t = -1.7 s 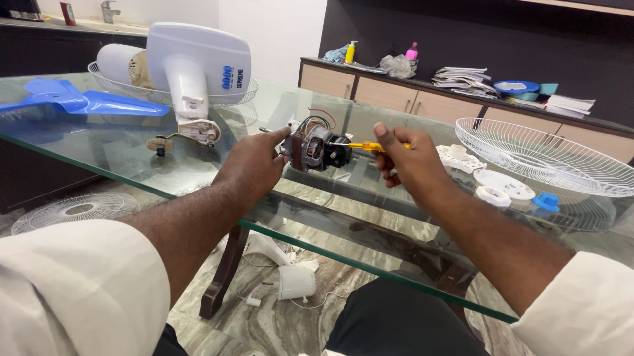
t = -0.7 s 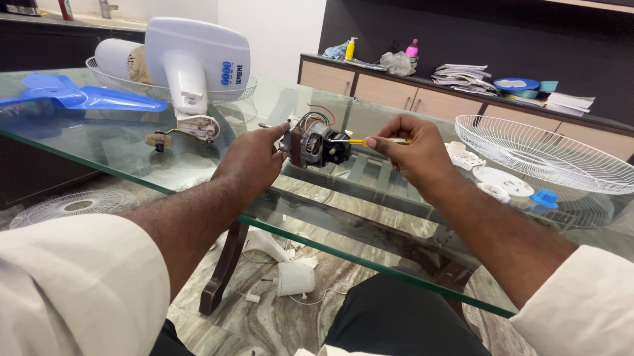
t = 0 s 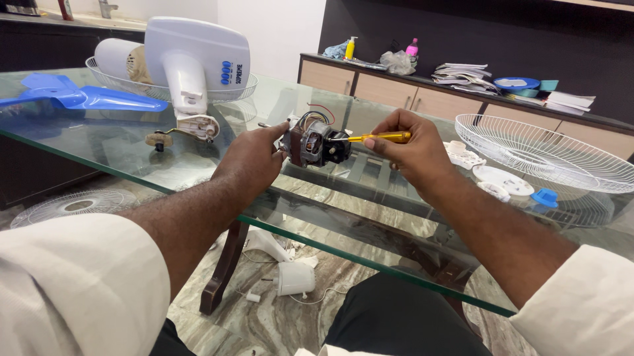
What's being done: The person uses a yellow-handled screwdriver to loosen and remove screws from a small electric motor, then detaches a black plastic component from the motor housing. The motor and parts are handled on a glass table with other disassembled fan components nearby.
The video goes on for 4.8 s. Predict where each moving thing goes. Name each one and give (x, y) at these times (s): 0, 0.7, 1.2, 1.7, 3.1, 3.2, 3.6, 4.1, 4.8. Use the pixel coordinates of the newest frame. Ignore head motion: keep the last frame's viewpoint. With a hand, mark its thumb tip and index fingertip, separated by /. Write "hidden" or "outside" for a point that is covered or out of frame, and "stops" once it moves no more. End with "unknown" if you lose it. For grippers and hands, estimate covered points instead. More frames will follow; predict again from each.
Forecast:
yellow-handled screwdriver: (371, 138) (369, 140) (371, 138) (371, 143) (362, 128) (353, 130) (342, 130) (337, 133) (335, 135)
right hand: (365, 140)/(376, 138) (371, 137)/(379, 142) (368, 139)/(376, 138) (379, 125)/(384, 155) (340, 141)/(348, 137) (331, 144)/(343, 133) stops

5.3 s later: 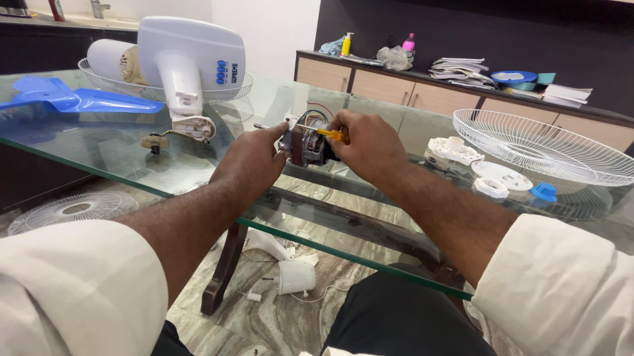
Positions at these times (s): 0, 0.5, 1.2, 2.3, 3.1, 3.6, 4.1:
yellow-handled screwdriver: (329, 133) (328, 132) (324, 133) (356, 123) (436, 152) (438, 145) (363, 163)
left hand: (283, 156)/(286, 121) (281, 155)/(286, 121) (283, 156)/(285, 123) (281, 157)/(285, 123) (281, 155)/(287, 116) (280, 155)/(286, 114) (276, 153)/(285, 107)
right hand: (330, 142)/(332, 130) (329, 141)/(334, 130) (333, 145)/(334, 129) (351, 137)/(354, 131) (435, 169)/(438, 174) (435, 162)/(439, 165) (367, 178)/(367, 181)

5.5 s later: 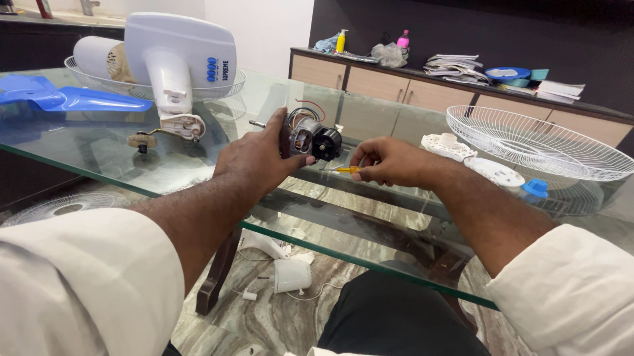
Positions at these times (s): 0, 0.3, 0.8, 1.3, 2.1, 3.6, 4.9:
yellow-handled screwdriver: (351, 170) (346, 166) (343, 161) (341, 160) (345, 160) (339, 156) (346, 159)
left hand: (313, 164)/(279, 108) (304, 155)/(268, 111) stops
right hand: (352, 178)/(353, 173) (351, 165)/(352, 171) (345, 157)/(346, 171) (346, 158)/(347, 170) (343, 150)/(347, 171) (339, 156)/(349, 163) (346, 148)/(352, 166)

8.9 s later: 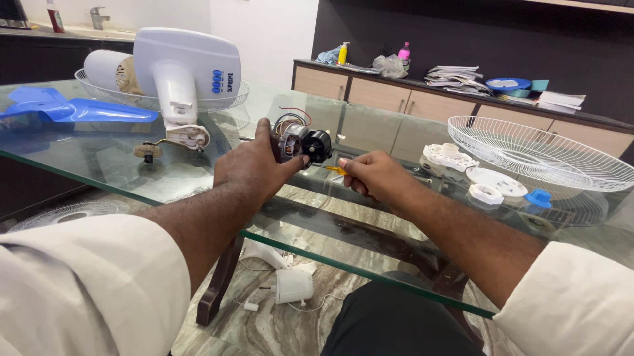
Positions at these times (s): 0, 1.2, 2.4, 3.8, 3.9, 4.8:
right hand: (339, 162)/(348, 187) (340, 163)/(344, 172) (338, 159)/(348, 169) (338, 165)/(349, 164) (337, 169)/(348, 164) (344, 158)/(352, 168)

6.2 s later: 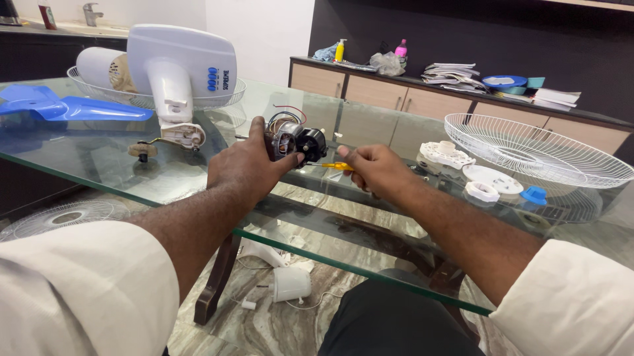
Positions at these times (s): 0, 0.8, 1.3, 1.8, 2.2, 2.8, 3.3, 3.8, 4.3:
right hand: (341, 152)/(349, 176) (339, 161)/(349, 174) (339, 151)/(346, 183) (336, 159)/(346, 168) (339, 160)/(344, 164) (336, 167)/(348, 168) (339, 155)/(349, 175) (334, 167)/(346, 162) (333, 172)/(352, 166)

